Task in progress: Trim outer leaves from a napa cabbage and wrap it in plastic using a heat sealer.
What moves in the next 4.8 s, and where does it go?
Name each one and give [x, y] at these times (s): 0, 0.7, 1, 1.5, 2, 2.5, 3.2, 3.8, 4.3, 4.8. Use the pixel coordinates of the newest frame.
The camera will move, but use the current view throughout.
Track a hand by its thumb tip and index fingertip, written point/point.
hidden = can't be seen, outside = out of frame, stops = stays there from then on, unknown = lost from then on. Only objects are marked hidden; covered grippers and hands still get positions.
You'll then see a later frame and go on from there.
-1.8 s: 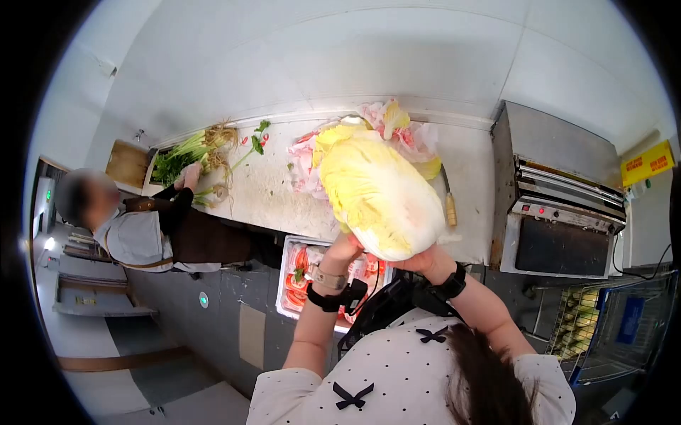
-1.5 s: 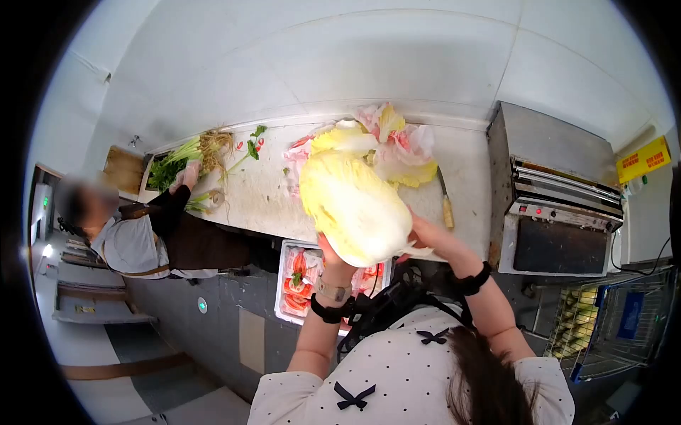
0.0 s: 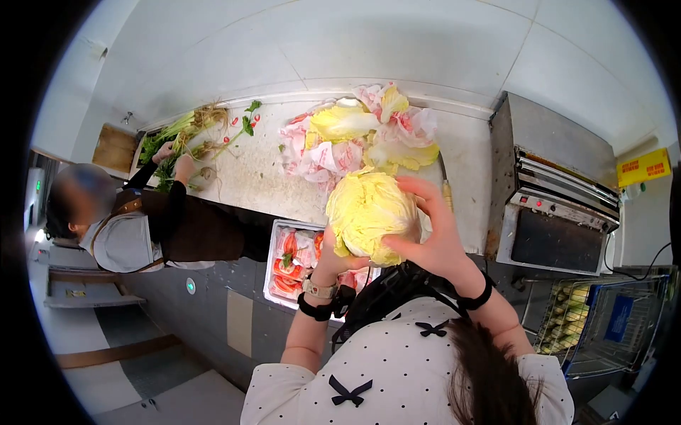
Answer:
napa cabbage head: [371, 216] [378, 221] [369, 214] [363, 209] [326, 194] [276, 207] [234, 246] [292, 217] [358, 200] [370, 190]
broad yellow cabbage leaf: hidden hidden hidden hidden [396, 237] [373, 245] [393, 218] [354, 130] stops
left hand: [375, 258]/[362, 196] [365, 250]/[362, 201] [357, 242]/[354, 203] [339, 233]/[349, 201] [303, 211]/[322, 190] [252, 231]/[260, 198] [218, 271]/[225, 240] [269, 237]/[282, 212] [335, 223]/[330, 198] [339, 234]/[323, 197]
right hand: [388, 240]/[401, 181] [369, 197]/[364, 190] [364, 188]/[362, 186] [387, 206]/[371, 178] [441, 258]/[425, 249] [426, 274]/[414, 268] [406, 209]/[402, 197] [352, 221]/[349, 182] [382, 224]/[387, 178] [404, 198]/[381, 183]

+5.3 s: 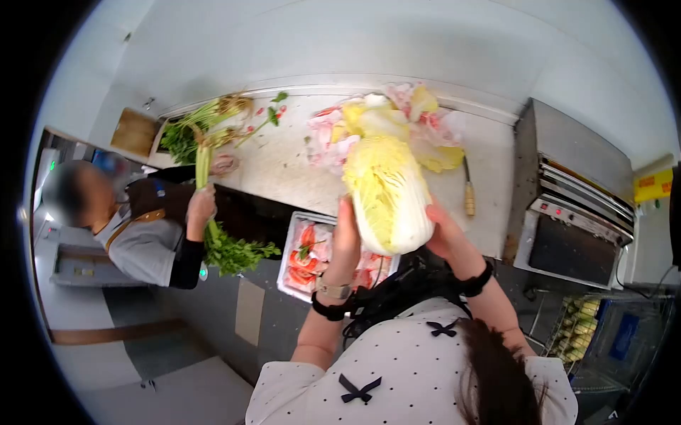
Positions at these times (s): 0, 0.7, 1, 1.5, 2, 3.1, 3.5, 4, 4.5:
napa cabbage head: [388, 194] [382, 197] [373, 194] [362, 188] [366, 195] [361, 199] [356, 215] [357, 216] [365, 196]
left hand: [347, 200]/[367, 184] [353, 216]/[376, 190] [349, 211]/[369, 186] [324, 194]/[356, 171] [327, 187]/[367, 173] [329, 209]/[352, 183] [336, 237]/[352, 191] [333, 235]/[354, 190] [338, 224]/[351, 186]
right hand: [425, 205]/[408, 183] [414, 208]/[409, 176] [407, 208]/[412, 166] [403, 214]/[411, 171] [401, 217]/[400, 179] [382, 256]/[403, 191] [405, 257]/[406, 203] [387, 260]/[405, 198] [386, 263]/[401, 189]

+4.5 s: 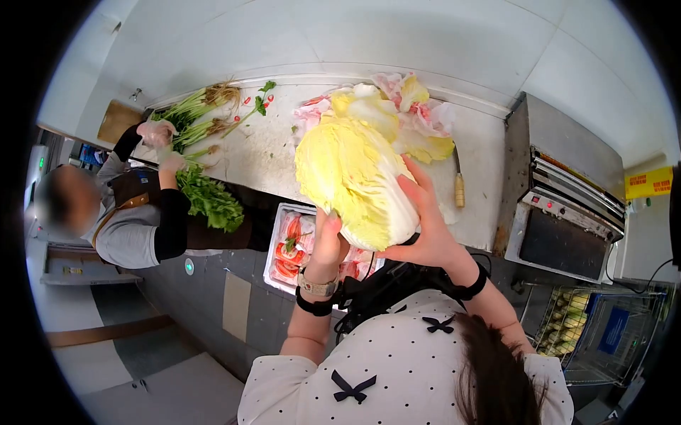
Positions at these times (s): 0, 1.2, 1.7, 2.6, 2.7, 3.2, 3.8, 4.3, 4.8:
napa cabbage head: [356, 183] [407, 170] [410, 178] [405, 190] [395, 188] [407, 185] [412, 186] [408, 182] [355, 187]
left hand: [328, 212]/[341, 174] [380, 224]/[383, 197] [411, 223]/[420, 185] [398, 179]/[393, 142] [385, 179]/[357, 130] [378, 198]/[356, 148] [370, 194]/[359, 152] [369, 208]/[331, 151] [335, 185]/[361, 171]
right hand: [379, 253]/[395, 175] [465, 171]/[412, 161] [463, 172]/[408, 165] [443, 177]/[395, 175] [444, 177]/[397, 175] [456, 184]/[411, 177] [463, 188]/[420, 178] [455, 177]/[409, 173] [401, 182]/[372, 183]

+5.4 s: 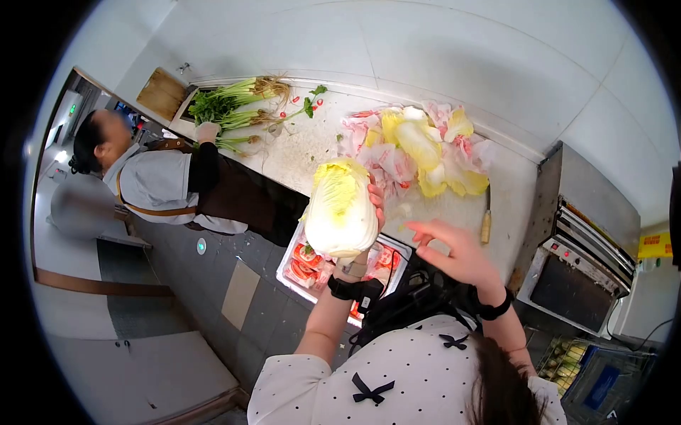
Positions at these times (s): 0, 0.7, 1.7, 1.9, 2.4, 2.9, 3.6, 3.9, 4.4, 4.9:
napa cabbage head: [342, 208] [327, 210] [327, 207] [332, 211] [350, 204] [384, 208] [398, 215] [399, 218] [419, 206] [426, 209]
left hand: [337, 195]/[368, 177] [342, 209]/[359, 194] [310, 210]/[325, 194] [307, 208]/[323, 192] [325, 203]/[338, 186] [363, 195]/[375, 186] [378, 209]/[380, 190] [383, 216]/[381, 191] [415, 206]/[406, 183] [428, 223]/[417, 183]
right hand: [422, 251]/[410, 227] [350, 238]/[345, 204] [344, 232]/[350, 197] [353, 234]/[362, 202] [365, 228]/[380, 183] [399, 209]/[409, 184] [430, 231]/[429, 191] [430, 234]/[430, 200] [443, 218]/[442, 196] [441, 221]/[437, 205]

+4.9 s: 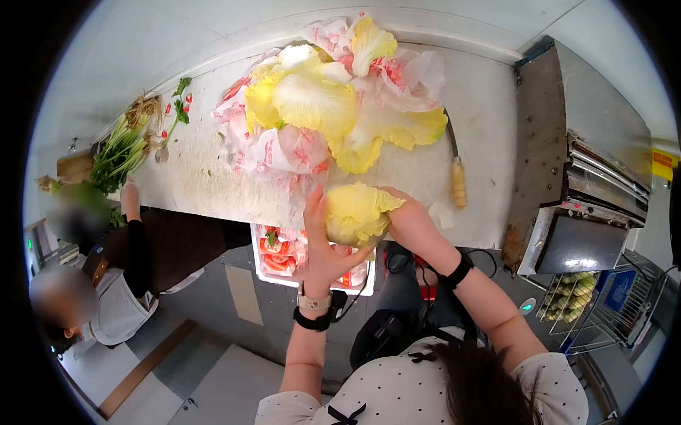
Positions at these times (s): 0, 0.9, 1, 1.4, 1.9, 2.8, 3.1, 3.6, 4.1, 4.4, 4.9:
napa cabbage head: [358, 215] [357, 234] [354, 233] [354, 230] [358, 228] [339, 234] [334, 235] [335, 233] [337, 233] [338, 230] [334, 226]
torn yellow leaf piece: hidden hidden hidden hidden [374, 240] [412, 170] [421, 152] stops
left hand: [366, 238]/[324, 191] [378, 275]/[334, 227] [378, 287]/[320, 226] [372, 269]/[315, 224] [360, 266]/[324, 222] [322, 250]/[300, 229] [309, 248]/[294, 229] [333, 252]/[314, 225] [316, 232]/[311, 222] [320, 223]/[317, 215] [274, 209]/[320, 203]
right hand: [387, 214]/[373, 194] [373, 256]/[353, 220] [361, 264]/[345, 227] [360, 245]/[355, 229] [364, 243]/[368, 235] [409, 182]/[408, 153] [361, 224]/[355, 206] [358, 234]/[361, 215] [361, 258]/[365, 228] [362, 256]/[368, 231] [357, 246]/[357, 220]

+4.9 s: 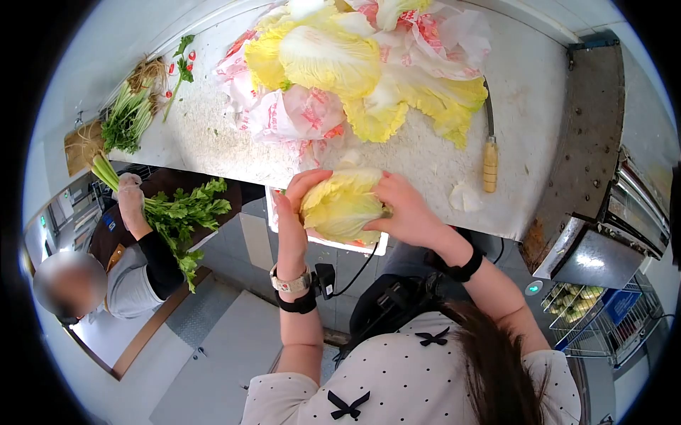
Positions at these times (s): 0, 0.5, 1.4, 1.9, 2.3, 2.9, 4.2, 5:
napa cabbage head: [344, 206] [345, 195] [329, 204] [324, 202] [323, 203] [328, 216] outside outside
curled white-stemmed cabbage leaf: hidden [399, 205] [418, 196] [409, 195] [419, 160] [349, 125] hidden hidden
left hand: [273, 192]/[329, 178] [272, 169]/[330, 167] [302, 210]/[299, 180] [285, 207]/[293, 190] [285, 207]/[294, 192] [304, 232]/[297, 195] [201, 416]/[158, 320] outside/[174, 399]
right hand: [369, 227]/[371, 199] [389, 224]/[385, 199] [419, 204]/[424, 192] [413, 204]/[417, 191] [410, 175]/[422, 130] [359, 231]/[362, 178] outside outside

